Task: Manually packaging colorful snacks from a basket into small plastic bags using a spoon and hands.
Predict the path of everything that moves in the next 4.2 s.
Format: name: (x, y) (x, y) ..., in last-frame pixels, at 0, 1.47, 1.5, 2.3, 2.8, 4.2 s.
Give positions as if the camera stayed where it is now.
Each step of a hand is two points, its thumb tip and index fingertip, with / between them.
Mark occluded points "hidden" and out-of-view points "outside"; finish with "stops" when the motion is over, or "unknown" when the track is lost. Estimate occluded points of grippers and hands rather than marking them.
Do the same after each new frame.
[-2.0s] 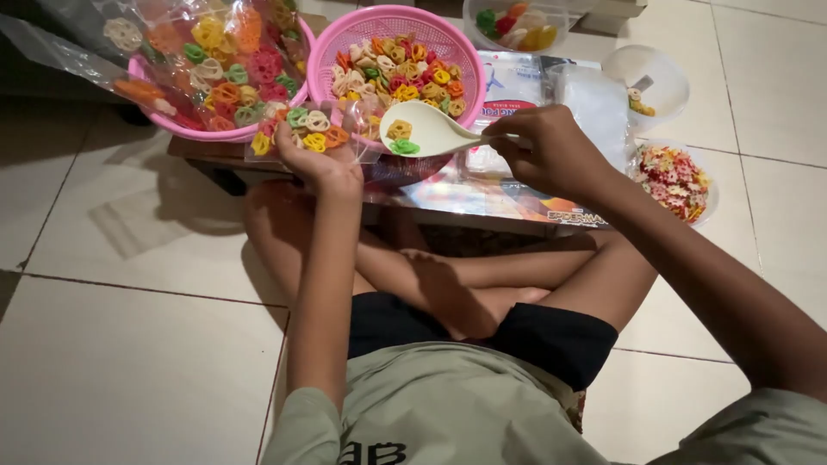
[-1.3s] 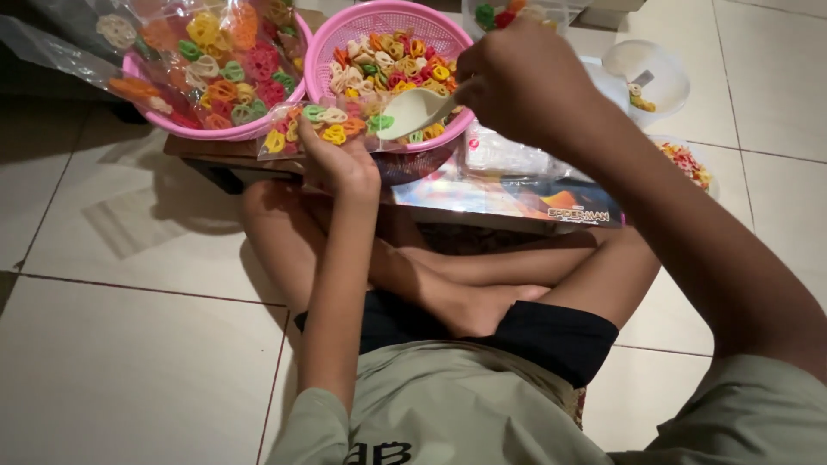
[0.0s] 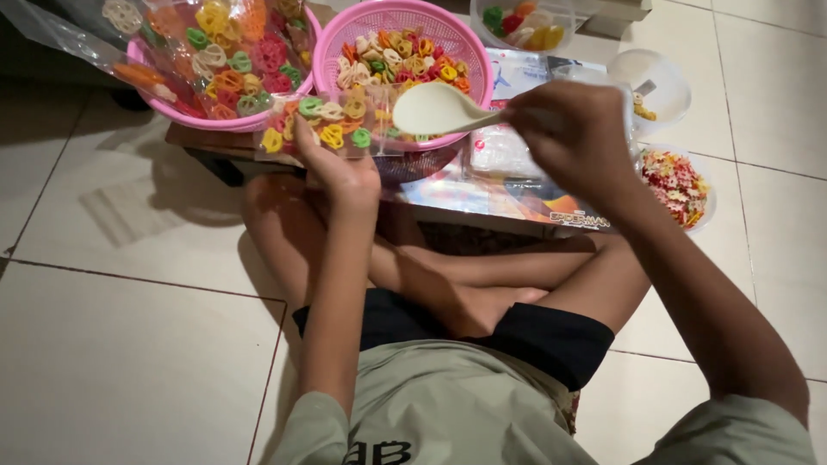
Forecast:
white plastic spoon: (446, 111) (395, 89) (395, 89) (395, 89) (395, 89) (396, 76)
small clear plastic bag of colorful snacks: (326, 125) (434, 169) (433, 167) (421, 172) (422, 121) (292, 147)
left hand: (303, 120)/(313, 100) (417, 142)/(407, 136) (417, 143)/(407, 137) (420, 144)/(411, 137) (321, 164)/(368, 130) (253, 127)/(280, 116)
right hand: (513, 120)/(506, 104) (442, 109)/(433, 105) (441, 111)/(432, 106) (433, 98)/(428, 117) (479, 76)/(456, 70) (439, 102)/(438, 89)

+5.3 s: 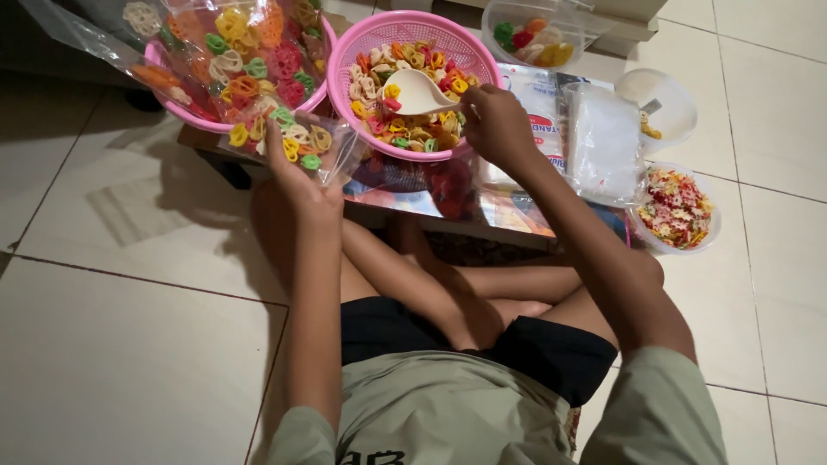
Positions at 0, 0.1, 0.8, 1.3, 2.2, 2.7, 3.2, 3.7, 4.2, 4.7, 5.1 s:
white plastic spoon: (423, 94) (425, 95) (451, 117) (452, 109) (451, 101) (452, 97) (452, 98) (435, 98) (417, 84) (418, 60) (420, 78)
small clear plastic bag of colorful snacks: (292, 138) (292, 134) (300, 106) (312, 103) (316, 96) (316, 98) (316, 98) (319, 103) (324, 106) (322, 103) (327, 108)
left hand: (272, 122)/(282, 110) (272, 117)/(278, 107) (275, 92)/(290, 83) (282, 87)/(297, 79) (283, 83)/(296, 71) (285, 86)/(297, 75) (284, 88)/(298, 75) (298, 90)/(302, 86) (301, 100)/(301, 92) (293, 104)/(296, 95) (296, 116)/(305, 102)
right hand: (467, 113)/(463, 107) (475, 116)/(468, 108) (519, 127)/(506, 126) (521, 126)/(510, 121) (514, 119)/(504, 114) (514, 116)/(505, 111) (515, 115)/(506, 113) (491, 116)/(481, 118) (451, 101)/(454, 103) (446, 67)/(452, 62) (461, 81)/(459, 79)

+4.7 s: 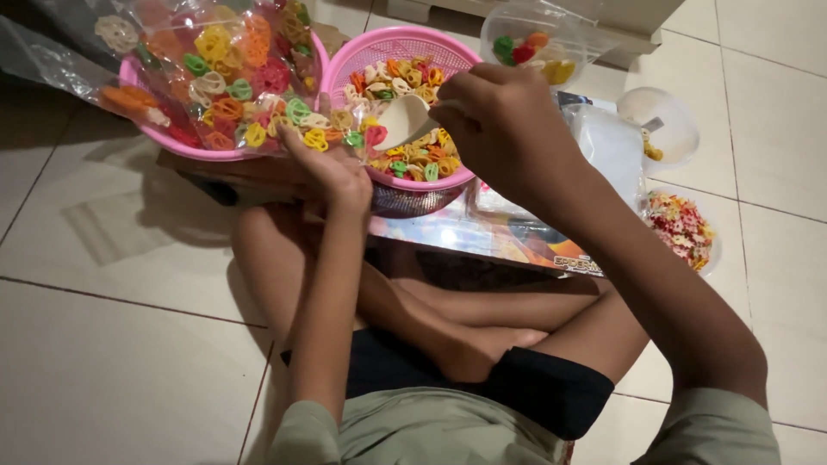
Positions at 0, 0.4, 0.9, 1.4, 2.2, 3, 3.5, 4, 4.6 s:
white plastic spoon: (404, 121) (408, 139) (430, 144) (411, 136) (447, 145) (428, 139) (422, 135) (413, 130) (413, 130)
small clear plastic bag of colorful snacks: (310, 128) (317, 132) (313, 139) (312, 142) (321, 143) (311, 147) (353, 149) (402, 149) (429, 178)
left hand: (278, 134)/(283, 118) (283, 143)/(294, 124) (280, 144)/(291, 123) (280, 138)/(289, 121) (290, 147)/(306, 119) (277, 152)/(292, 139) (310, 158)/(297, 161) (361, 202)/(353, 165) (414, 171)/(407, 146)
right hand: (439, 113)/(446, 108) (455, 128)/(453, 127) (490, 122)/(490, 128) (470, 134)/(464, 143) (513, 142)/(503, 146) (471, 161)/(467, 157) (419, 129)/(416, 123) (456, 73)/(445, 73) (419, 112)/(415, 98)

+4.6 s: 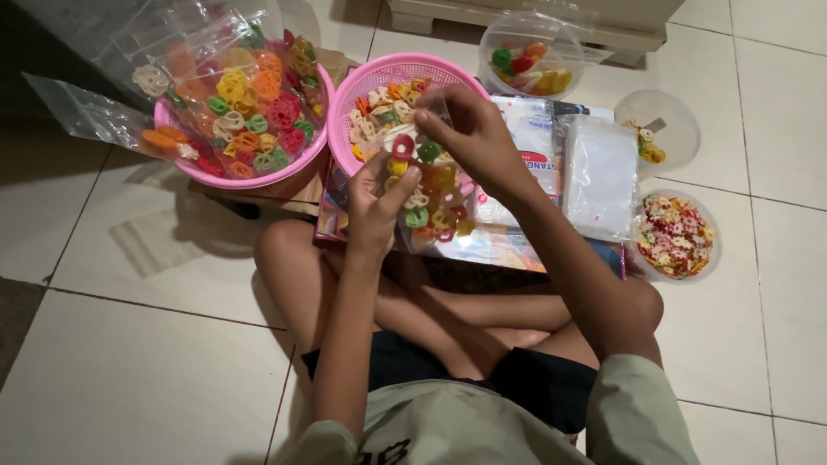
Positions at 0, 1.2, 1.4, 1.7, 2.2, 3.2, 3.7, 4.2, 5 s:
small clear plastic bag of colorful snacks: (429, 183) (424, 187) (423, 187) (424, 188) (428, 177) (443, 169) (435, 168) (437, 166) (441, 162)
left hand: (415, 177)/(408, 153) (399, 147)/(395, 136) (391, 149)/(387, 140) (399, 155)/(393, 136) (432, 184)/(413, 169) (430, 171)/(428, 145) (420, 143)/(415, 141) (445, 130)/(435, 124) (451, 170)/(440, 150)
right hand: (417, 122)/(414, 108) (422, 156)/(417, 144) (420, 157)/(412, 143) (423, 158)/(415, 146) (431, 138)/(427, 128) (427, 142)/(431, 127) (439, 143)/(432, 118) (434, 142)/(434, 132) (439, 138)/(441, 122)

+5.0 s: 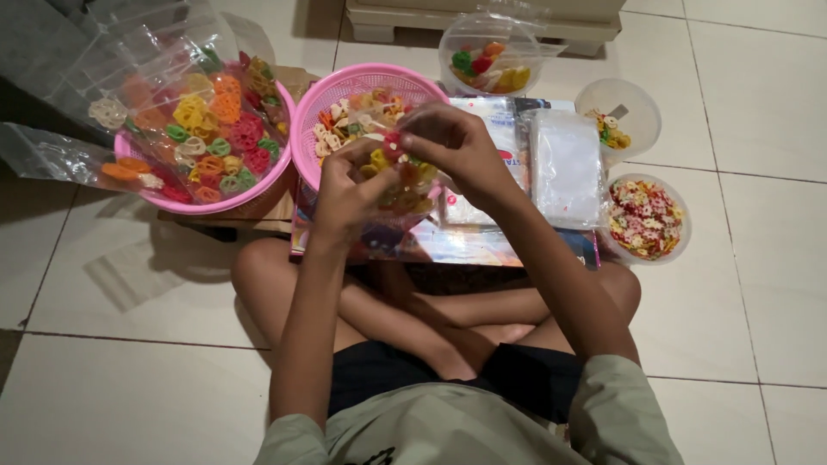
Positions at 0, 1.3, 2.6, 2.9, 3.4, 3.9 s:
small clear plastic bag of colorful snacks: (401, 168) (415, 168) (408, 181) (402, 171) (391, 158) (351, 139)
left hand: (412, 175)/(399, 157) (405, 176)/(397, 167) (402, 175)/(391, 166) (390, 177)/(385, 156) (305, 193)/(332, 197) (340, 171)/(333, 153)
right hand: (396, 145)/(396, 130) (396, 143)/(396, 139) (443, 113)/(434, 114) (449, 120)/(451, 87) (455, 98)/(456, 91) (392, 204)/(401, 187)

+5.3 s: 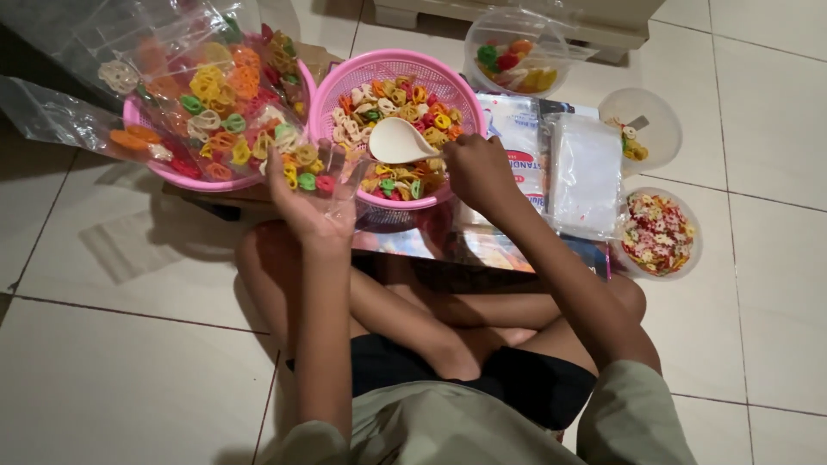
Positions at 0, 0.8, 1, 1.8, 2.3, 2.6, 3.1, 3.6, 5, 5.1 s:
white plastic spoon: (407, 143) (384, 146) (394, 150) (383, 170) (348, 165) (365, 158) (375, 139) (376, 137) (374, 134) (378, 129)
small clear plastic bag of colorful snacks: (297, 158) (270, 169) (270, 169) (294, 181) (295, 184) (280, 188) (234, 212) (226, 222) (253, 217) (252, 218)
left hand: (264, 150)/(297, 146) (241, 161)/(272, 155) (243, 163)/(272, 157) (280, 176)/(297, 170) (279, 178)/(300, 170) (259, 183)/(280, 171) (213, 212)/(224, 199) (207, 223)/(216, 212) (240, 218)/(256, 201) (240, 214)/(258, 199)
right hand: (451, 163)/(448, 158) (435, 162)/(432, 158) (456, 163)/(453, 162) (457, 171)/(446, 170) (428, 170)/(418, 168) (462, 162)/(446, 168) (425, 162)/(411, 158) (429, 154)/(423, 150) (425, 149)/(419, 146) (432, 146)/(424, 143)

